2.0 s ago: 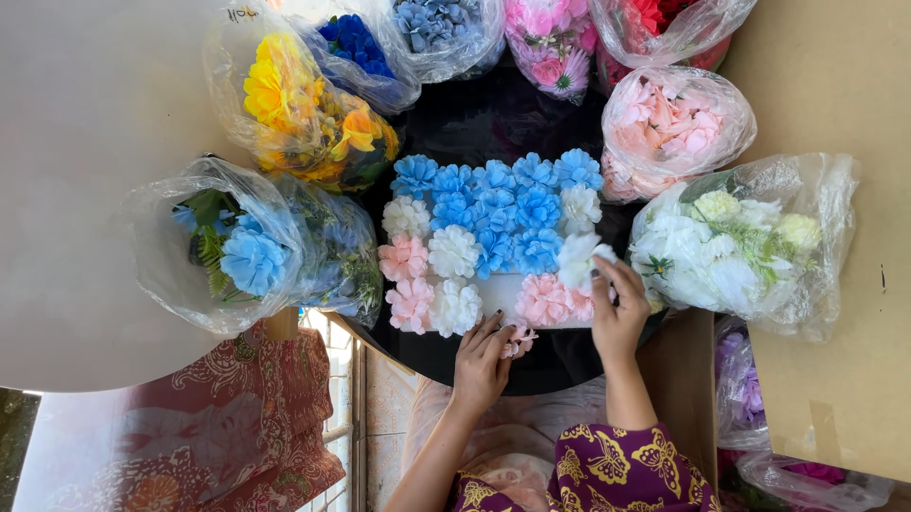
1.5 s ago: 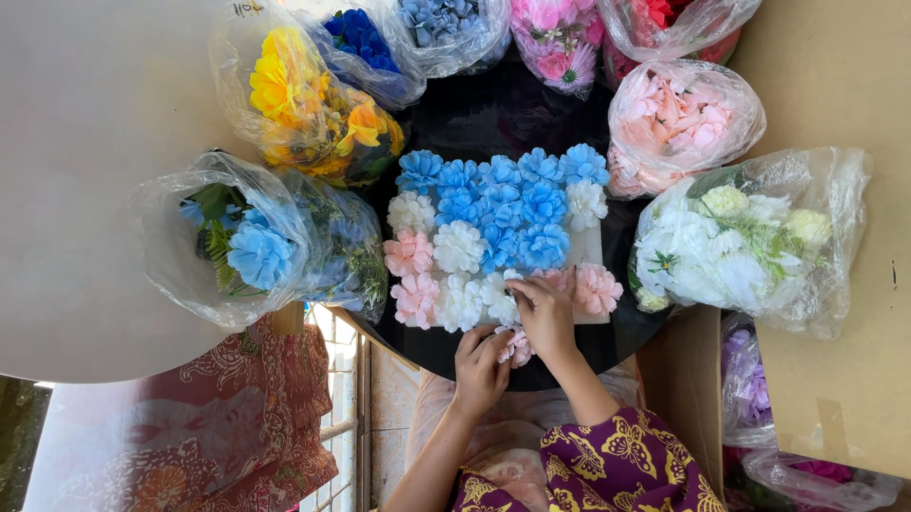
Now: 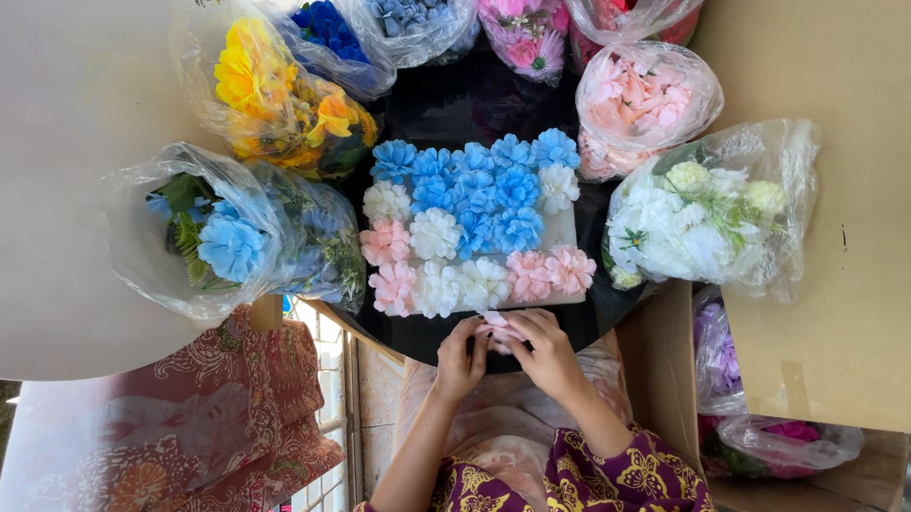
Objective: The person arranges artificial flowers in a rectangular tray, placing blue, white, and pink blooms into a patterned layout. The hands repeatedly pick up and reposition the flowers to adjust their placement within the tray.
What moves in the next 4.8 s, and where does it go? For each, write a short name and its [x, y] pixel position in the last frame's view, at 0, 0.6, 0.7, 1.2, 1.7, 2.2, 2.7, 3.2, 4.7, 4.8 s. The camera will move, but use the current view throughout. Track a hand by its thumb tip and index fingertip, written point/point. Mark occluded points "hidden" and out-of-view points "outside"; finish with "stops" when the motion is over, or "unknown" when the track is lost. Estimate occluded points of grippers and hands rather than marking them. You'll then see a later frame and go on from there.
pink artificial flower: [500, 330] [590, 249] [587, 242] [569, 228] [576, 225] [574, 223] [565, 229] [559, 231] [569, 221] [569, 221]
left hand: [489, 332]/[482, 318] [505, 313]/[489, 279] [505, 313]/[489, 282] [502, 311]/[490, 286] [502, 311]/[491, 285] [503, 316]/[489, 286] [502, 316]/[488, 285] [502, 315]/[489, 285] [489, 304]/[483, 285] [490, 302]/[490, 287]
right hand: [505, 337]/[504, 320] [595, 249]/[599, 235] [594, 240]/[597, 225] [576, 228]/[580, 209] [588, 219]/[592, 206] [585, 220]/[590, 205] [585, 230]/[577, 209] [571, 230]/[564, 210] [527, 295]/[537, 271] [529, 296]/[540, 277]

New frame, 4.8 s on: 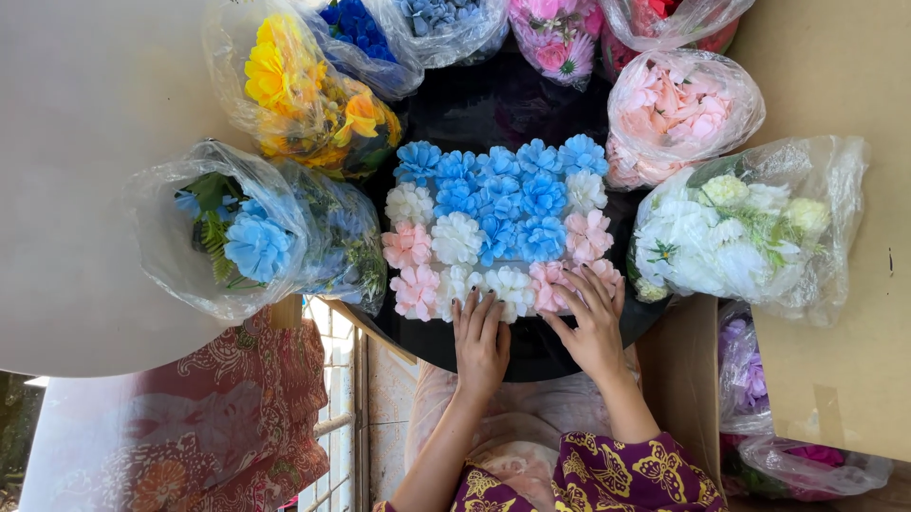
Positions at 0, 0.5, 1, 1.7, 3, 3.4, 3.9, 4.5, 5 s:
white artificial flower: [585, 191] [585, 191] [582, 193] [593, 188] [506, 292] [536, 279] [544, 273] [547, 278] [540, 267]
pink artificial flower: [549, 284] [549, 284] [549, 284] [549, 284] [565, 276] [609, 301] [608, 293] [595, 283] [581, 243]
left hand: [503, 315]/[503, 299] [509, 312]/[507, 295] [510, 313]/[506, 295] [508, 314]/[504, 294] [496, 314]/[498, 306] [532, 297]/[534, 287] [540, 292]/[540, 289] [548, 295]/[545, 298] [535, 286]/[530, 292]
right hand: [542, 309]/[554, 290] [570, 275]/[575, 249] [563, 226]/[573, 209] [588, 226]/[594, 198] [577, 279]/[574, 282] [621, 306]/[615, 303] [620, 297]/[612, 296] [612, 292]/[601, 293] [598, 250]/[596, 254]

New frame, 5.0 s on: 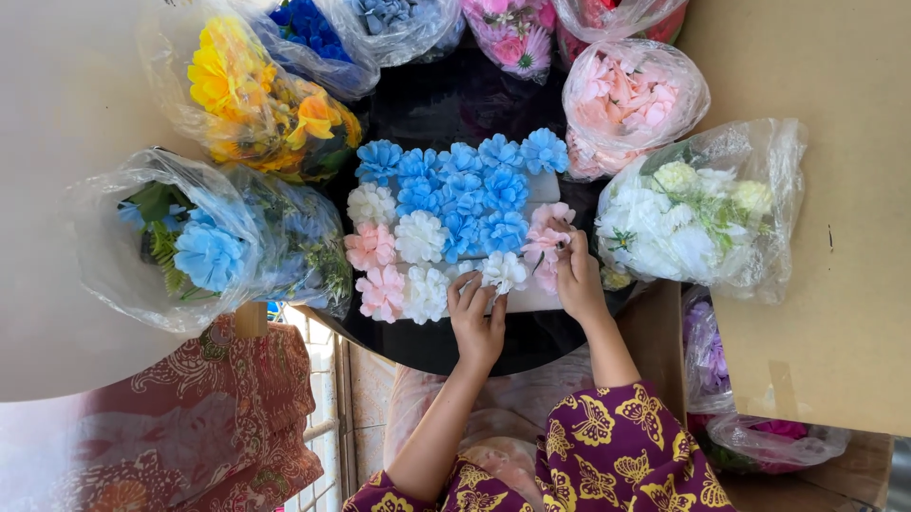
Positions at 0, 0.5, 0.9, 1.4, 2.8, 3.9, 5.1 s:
white artificial flower: [503, 270] [520, 279] [520, 275] [519, 289] stops
pink artificial flower: [545, 243] [544, 249] [550, 243] [565, 239] [542, 262] [562, 280] [460, 337]
left hand: [502, 288]/[498, 295] [513, 293]/[514, 294] [513, 293]/[509, 286] [531, 305]/[530, 278] [520, 305]/[527, 279] [512, 321]/[508, 297] [459, 357]/[446, 330]
right hand: [563, 250]/[561, 254] [557, 250]/[554, 255] [569, 247]/[562, 252] [590, 246]/[578, 247] [554, 256]/[549, 260] [579, 276]/[569, 277] [467, 350]/[467, 339]

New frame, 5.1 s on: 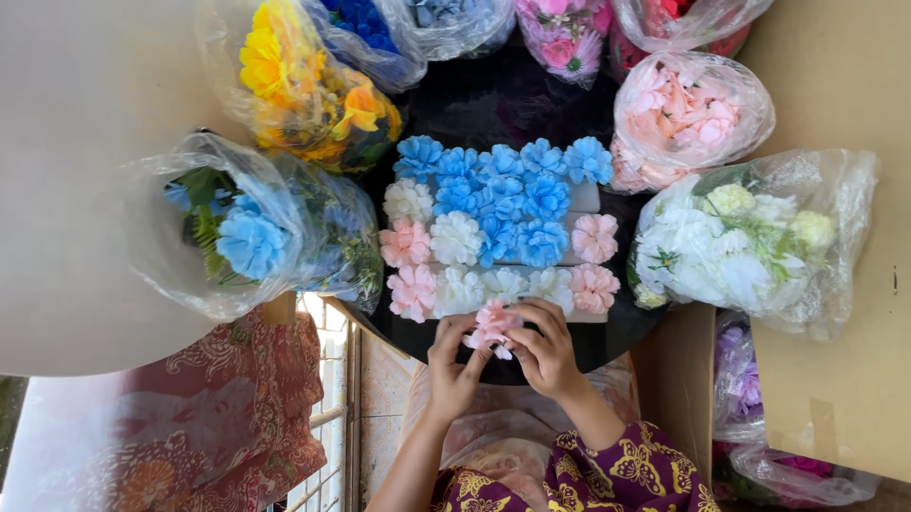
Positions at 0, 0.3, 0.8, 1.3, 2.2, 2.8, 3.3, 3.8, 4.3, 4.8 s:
pink artificial flower: [492, 327] [470, 323] [466, 327] [470, 325] [525, 326] [512, 333] stops
white artificial flower: [407, 201] [407, 201] [407, 201] [432, 189] [643, 247] [620, 251] [619, 240] [572, 222] [544, 227] [551, 227]
blue artificial flower: [542, 242] [542, 242] [542, 242] [542, 242] [542, 242] [542, 242] [550, 222] [494, 197] [450, 219] [412, 234]
left hand: [493, 347]/[482, 319] [459, 337]/[454, 320] [444, 338]/[443, 324] [447, 338]/[444, 324] [528, 322]/[529, 316] [539, 232]/[527, 217] [531, 227]/[527, 227] [481, 213]/[478, 214] [444, 231]/[440, 238] [403, 249]/[395, 255]
right hand: [504, 340]/[505, 329] [467, 276]/[450, 261] [441, 228]/[426, 213] [455, 206]/[451, 190] [636, 252]/[674, 235] [615, 260]/[639, 245] [614, 244]/[634, 230] [570, 224]/[585, 203] [546, 228]/[557, 203] [543, 251]/[557, 225]

